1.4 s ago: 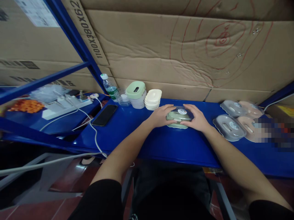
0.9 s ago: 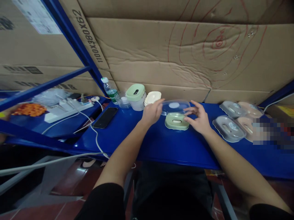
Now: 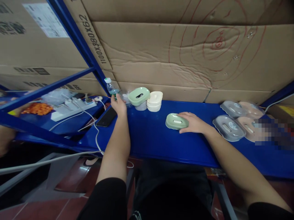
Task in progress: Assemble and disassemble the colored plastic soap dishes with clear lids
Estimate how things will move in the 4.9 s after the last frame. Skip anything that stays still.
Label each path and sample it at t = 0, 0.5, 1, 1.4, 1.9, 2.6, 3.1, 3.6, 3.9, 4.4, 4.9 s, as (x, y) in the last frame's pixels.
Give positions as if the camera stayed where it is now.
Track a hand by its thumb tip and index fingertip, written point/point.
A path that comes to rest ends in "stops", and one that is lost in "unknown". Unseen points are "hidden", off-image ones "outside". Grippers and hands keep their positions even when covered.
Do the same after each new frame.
green soap dish tray: (177, 121) (176, 121) (176, 121) (176, 121) (176, 121) (177, 120) (178, 117) (179, 110) (179, 113) (180, 112) (147, 85)
left hand: (117, 92)/(117, 93) (139, 97)/(138, 96) (143, 102)/(135, 94) (143, 98)/(131, 92) (143, 98)/(129, 89) (141, 96)/(132, 90) (175, 126)/(175, 110) (177, 122)/(176, 106) (176, 125)/(176, 109) (176, 125)/(177, 107) (152, 100)/(135, 82)
right hand: (179, 133)/(176, 115) (178, 133)/(175, 115) (178, 133)/(175, 115) (178, 133)/(175, 115) (178, 132)/(175, 115) (179, 131)/(176, 114) (179, 125)/(180, 107) (180, 120)/(181, 103) (179, 123)/(185, 100) (181, 123)/(190, 100) (180, 125)/(194, 102)

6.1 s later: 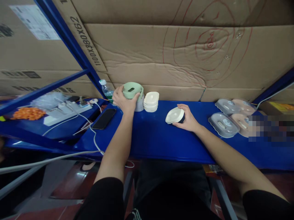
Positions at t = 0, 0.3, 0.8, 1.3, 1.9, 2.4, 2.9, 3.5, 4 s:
cream soap dish base: (175, 116) (170, 118) (172, 105) (151, 97) stops
gray soap dish tray: (224, 126) (224, 126) (224, 126) (224, 126) (224, 126) (224, 126) (225, 122) (175, 118) (173, 120)
clear plastic lid: (225, 123) (225, 123) (225, 123) (225, 123) (225, 123) (225, 123) (226, 120) (176, 115) (174, 114)
left hand: (138, 95)/(123, 87) (138, 97)/(126, 89) (140, 97)/(129, 90) (139, 96)/(124, 87) (140, 96)/(122, 86) (136, 94)/(119, 85) (174, 120)/(174, 113) (173, 130)/(172, 109) (171, 124)/(172, 107)
right hand: (172, 125)/(177, 108) (173, 123)/(176, 118) (178, 110)/(178, 110) (155, 102)/(153, 96) (149, 107)/(149, 96) (160, 104)/(165, 89) (190, 118)/(194, 108) (180, 124)/(179, 109) (176, 124)/(177, 105)

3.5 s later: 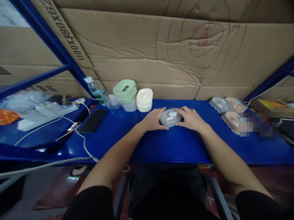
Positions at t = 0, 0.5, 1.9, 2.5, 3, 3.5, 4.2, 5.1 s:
gray soap dish tray: (170, 119) (168, 121) (166, 121) (168, 118) (166, 117) (159, 99) (117, 81) (122, 87)
clear plastic lid: (171, 116) (169, 114) (112, 100) stops
cream soap dish base: hidden hidden hidden hidden hidden (163, 122) (163, 122) (146, 92)
left hand: (168, 130)/(167, 109) (166, 125)/(167, 107) (101, 95)/(98, 94) (164, 130)/(164, 109) (161, 128)/(162, 108) (158, 113)/(150, 93) (128, 93)/(103, 83) (130, 94)/(110, 83)
right hand: (175, 124)/(174, 108) (171, 124)/(172, 104) (171, 121)/(170, 107) (169, 128)/(172, 103) (169, 127)/(171, 104) (170, 122)/(178, 98) (174, 128)/(167, 119) (151, 101)/(150, 100)

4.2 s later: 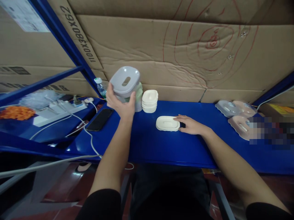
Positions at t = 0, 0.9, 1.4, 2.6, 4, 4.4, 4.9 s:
gray soap dish tray: (125, 82) (127, 87) (126, 86) (130, 87) stops
cream soap dish base: (168, 123) (154, 93) (149, 95) stops
gray soap dish tray: (227, 109) (227, 109) (227, 109) (221, 107) (179, 123) stops
clear plastic lid: (228, 107) (228, 107) (228, 107) (221, 104) (184, 116) (186, 115) (159, 86)
left hand: (135, 94)/(112, 83) (136, 94)/(118, 84) (137, 95)/(121, 83) (138, 95)/(118, 83) (171, 114)/(174, 110) (174, 120)/(177, 107) (153, 107)/(147, 98)
right hand: (179, 129)/(172, 120) (157, 102)/(156, 101) (150, 101)/(149, 99) (212, 105)/(221, 100) (186, 127)/(183, 111) (202, 109)/(192, 108) (201, 106)/(192, 102)

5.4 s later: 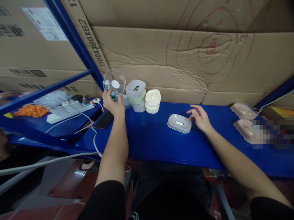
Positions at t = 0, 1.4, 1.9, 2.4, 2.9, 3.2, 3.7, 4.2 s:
gray soap dish tray: (179, 123) (180, 118) (184, 116) (132, 81) (136, 85) stops
clear plastic lid: (114, 84) (123, 99) stops
cream soap dish base: hidden (179, 128) (179, 128) (177, 125) (177, 125) (177, 120) (180, 113) (175, 107)
left hand: (121, 96)/(112, 89) (176, 127)/(176, 115) (176, 122)/(176, 111) (140, 94)/(126, 84) (142, 95)/(126, 82) (140, 95)/(125, 84) (180, 127)/(182, 115) (175, 120)/(173, 109)
right hand: (192, 110)/(190, 106) (182, 128)/(180, 112) (192, 123)/(190, 104) (181, 129)/(179, 111) (182, 137)/(177, 119) (182, 129)/(178, 116) (181, 121)/(183, 113) (182, 121)/(179, 115)

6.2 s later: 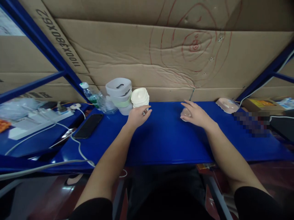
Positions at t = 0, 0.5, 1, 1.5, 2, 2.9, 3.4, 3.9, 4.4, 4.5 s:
pink soap dish tray: (187, 114) (165, 121) (164, 122) (164, 122) (164, 122) (164, 122) (164, 121) (166, 119) stops
clear plastic lid: (187, 112) (165, 117) (169, 113) (161, 112) (81, 92) (101, 98) (105, 101) stops
left hand: (150, 110)/(150, 107) (162, 128)/(161, 112) (160, 119)/(161, 110) (146, 108)/(148, 105) (76, 104)/(83, 104) (96, 96)/(94, 96) (93, 99)/(92, 96) (165, 125)/(164, 112) stops
right hand: (182, 117)/(181, 104) (170, 128)/(167, 113) (178, 117)/(176, 110) (177, 117)/(178, 103) (177, 113)/(184, 100) (176, 113)/(177, 106) (171, 127)/(169, 110) (170, 127)/(170, 116) (171, 123)/(170, 109) (173, 118)/(171, 110)

